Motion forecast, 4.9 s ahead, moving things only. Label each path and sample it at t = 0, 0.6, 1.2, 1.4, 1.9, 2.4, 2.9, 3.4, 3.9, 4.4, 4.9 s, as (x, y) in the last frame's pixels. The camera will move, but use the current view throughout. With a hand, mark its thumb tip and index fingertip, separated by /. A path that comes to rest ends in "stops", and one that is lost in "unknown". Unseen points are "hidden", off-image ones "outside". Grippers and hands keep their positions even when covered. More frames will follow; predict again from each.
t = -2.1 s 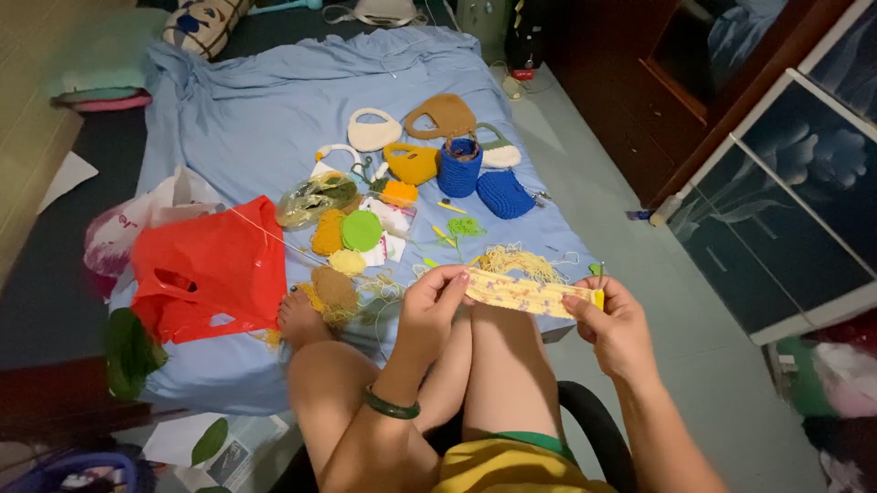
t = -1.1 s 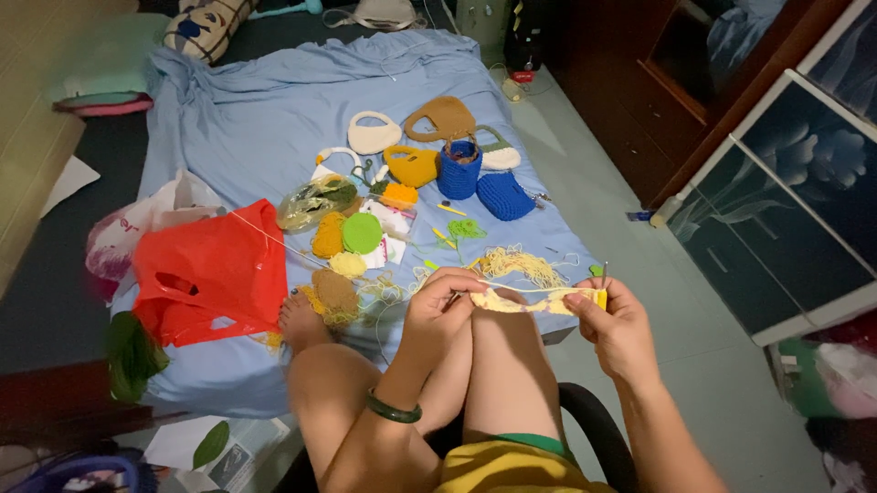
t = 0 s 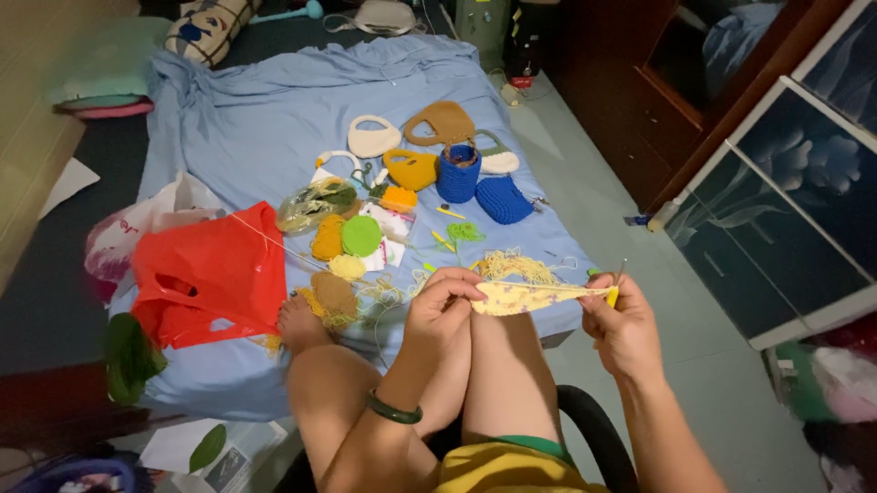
pale yellow speckled crochet piece: (528, 296) (535, 296) (538, 296) (548, 296) (552, 303) (546, 298) (538, 303) (522, 302) (519, 299) (510, 304) (517, 283)
yellow-handled crochet hook: (611, 297) (620, 304) (625, 306) (629, 308) (622, 310) (611, 302) (605, 290) (574, 285) (546, 295) (536, 299) (596, 298)
left hand: (468, 300)/(481, 298) (473, 300)/(480, 302) (479, 300)/(476, 308) (487, 303)/(480, 316) (493, 326)/(501, 317) (524, 339)/(519, 293) (508, 321)/(515, 281) (502, 320)/(498, 281) (518, 339)/(525, 302) (501, 320)/(505, 298) (452, 287)/(451, 278)
right hand: (580, 294)/(591, 290) (592, 291)/(607, 302) (595, 293)/(614, 304) (600, 294)/(619, 306) (592, 299)/(611, 306) (580, 294)/(596, 294) (578, 282)/(592, 279) (552, 280)/(564, 272) (529, 288)/(537, 279) (516, 293)/(528, 287) (564, 288)/(586, 279)

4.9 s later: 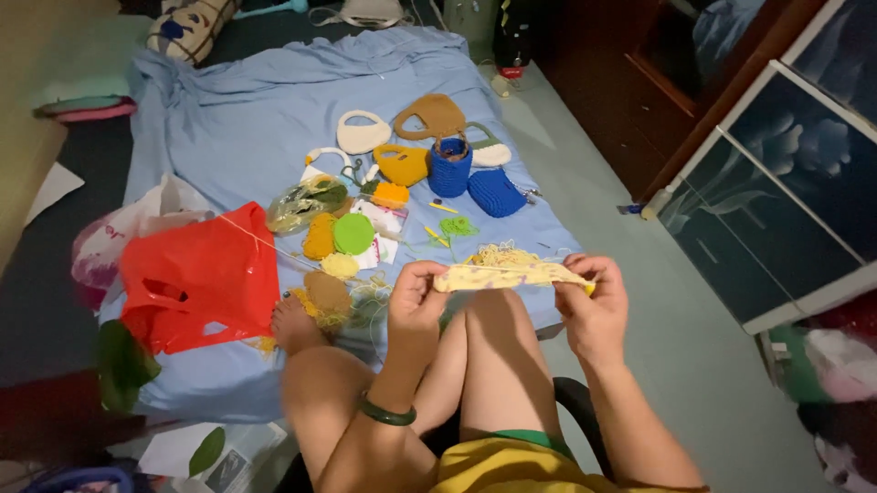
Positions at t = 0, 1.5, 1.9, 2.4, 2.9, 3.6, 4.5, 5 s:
pale yellow speckled crochet piece: (508, 277) (506, 293) (501, 293) (502, 296) (509, 299) (515, 297) (510, 293) (521, 309)
yellow-handled crochet hook: (588, 289) (579, 288) (575, 291) (578, 300) (577, 300) (579, 301) (589, 310) (586, 293)
left hand: (443, 282)/(441, 274) (457, 303)/(440, 303) (436, 287)/(435, 297) (437, 296)/(437, 300) (446, 310)/(442, 315) (450, 302)/(453, 311) (435, 285)/(440, 296) (453, 310)/(454, 302)
right hand: (556, 280)/(577, 270) (547, 287)/(571, 284) (555, 286)/(562, 285) (558, 283)/(565, 285) (560, 275)/(560, 281) (561, 277)/(559, 279) (577, 295)/(569, 296) (570, 280)/(581, 298)

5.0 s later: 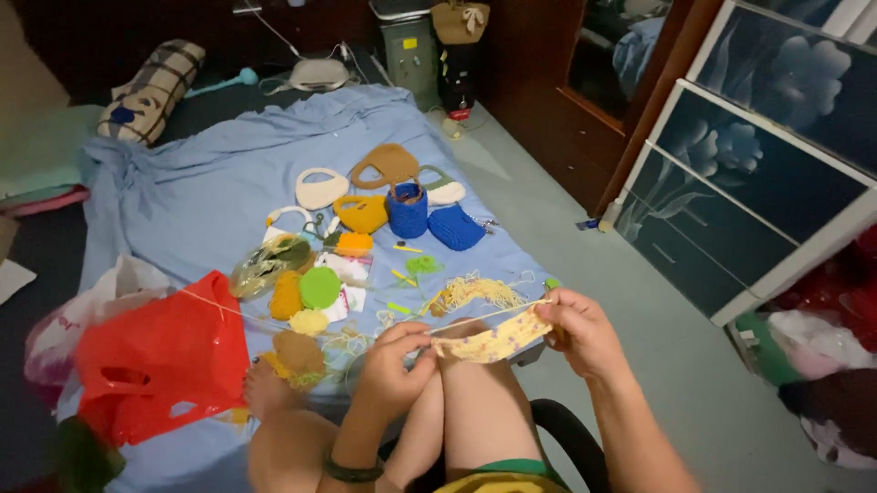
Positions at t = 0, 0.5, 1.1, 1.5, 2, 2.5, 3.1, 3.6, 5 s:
pale yellow speckled crochet piece: (496, 341) (474, 347) (472, 386) (487, 370) (476, 357) (478, 358) (475, 357) (472, 357) (460, 381)
yellow-handled crochet hook: (554, 318) (528, 322) (517, 343) (526, 344) (525, 351) (524, 353) (510, 347) (510, 363) (510, 355)
left hand: (431, 351)/(432, 343) (468, 299)/(465, 275) (470, 321)/(455, 347) (480, 386)/(476, 372) (460, 362)/(468, 351) (468, 368)/(486, 338) (492, 346)/(499, 301) (489, 339)/(493, 298) (481, 358)/(496, 308)
right hand: (537, 307)/(550, 323) (512, 321)/(512, 321) (506, 349)/(494, 335) (511, 350)/(513, 336) (511, 363)/(510, 331) (510, 360)/(510, 338) (504, 351)/(500, 338) (508, 348)/(497, 323) (516, 363)/(522, 333)

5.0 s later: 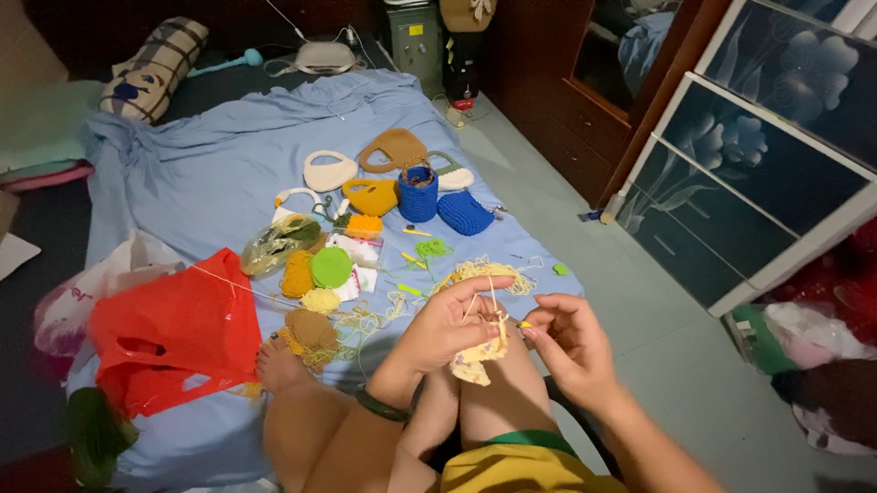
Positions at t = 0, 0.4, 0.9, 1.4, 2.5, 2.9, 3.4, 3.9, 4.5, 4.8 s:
pale yellow speckled crochet piece: (478, 352) (478, 345) (485, 329) (488, 332) (499, 341) (498, 343) (491, 362) (490, 370) (502, 341) (490, 342)
left hand: (499, 329)/(512, 281) (497, 330)/(509, 281) (501, 330)/(511, 289) (503, 326)/(504, 272) (505, 340)/(512, 274) (501, 337)/(491, 250) (494, 323)/(475, 255) (507, 333)/(506, 323) (518, 343)/(521, 308) (512, 333)/(511, 296)
right hand: (533, 333)/(538, 304) (536, 329)/(534, 315) (524, 327)/(514, 313) (530, 321)/(511, 305) (532, 323)/(522, 309) (517, 334)/(513, 330) (514, 340)/(513, 343) (514, 350)/(515, 356) (524, 332)/(517, 331) (528, 334)/(517, 306)

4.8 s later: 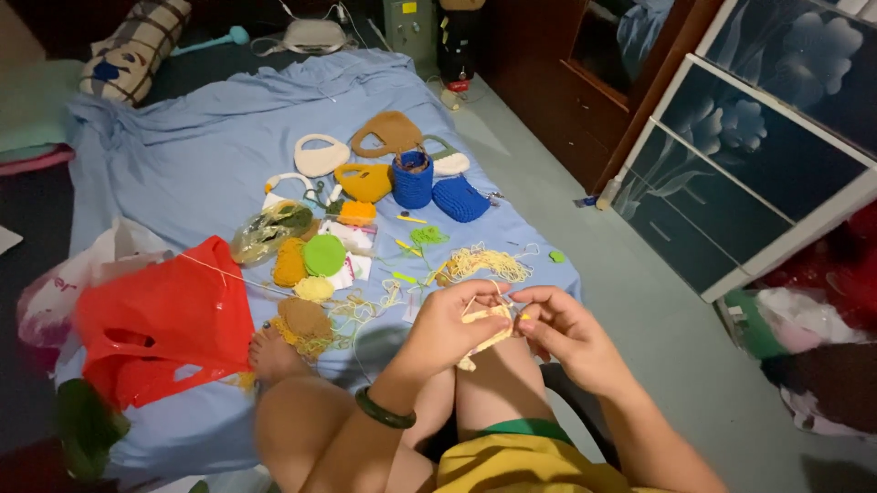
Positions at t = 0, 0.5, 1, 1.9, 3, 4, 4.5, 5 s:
left hand: (508, 324)/(508, 286) (499, 328)/(504, 295) (498, 325)/(503, 302) (494, 305)/(487, 274) (499, 330)/(501, 288) (496, 316)/(506, 265) (497, 310)/(497, 252) (503, 321)/(493, 256)
right hand: (524, 324)/(513, 296) (528, 325)/(506, 313) (544, 332)/(511, 322) (514, 313)/(504, 298) (522, 323)/(497, 303) (516, 318)/(503, 301) (523, 319)/(514, 295) (530, 319)/(516, 301)

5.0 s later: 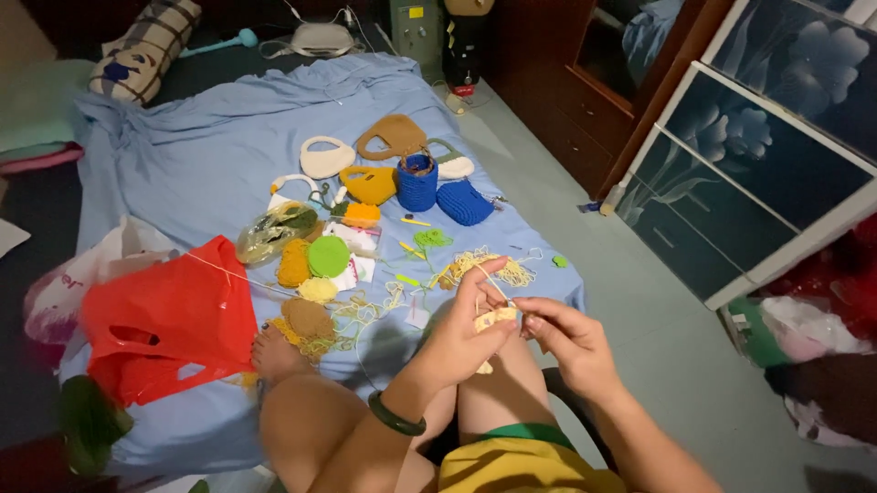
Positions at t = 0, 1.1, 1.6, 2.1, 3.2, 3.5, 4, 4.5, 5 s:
pale yellow speckled crochet piece: (492, 329) (517, 326) (506, 332) (485, 332) (485, 337) (492, 336) (484, 328) (484, 318) (495, 316)
yellow-handled crochet hook: (528, 319) (545, 316) (542, 315) (530, 318) (527, 322) (530, 323) (528, 320) (524, 320) (522, 313)
left hand: (509, 324)/(500, 259) (521, 323)/(527, 296) (523, 325)/(516, 286) (506, 335)/(510, 296) (500, 345)/(513, 317) (509, 348)/(514, 322) (498, 332)/(504, 306) (497, 319)/(505, 299) (506, 303)/(497, 275)

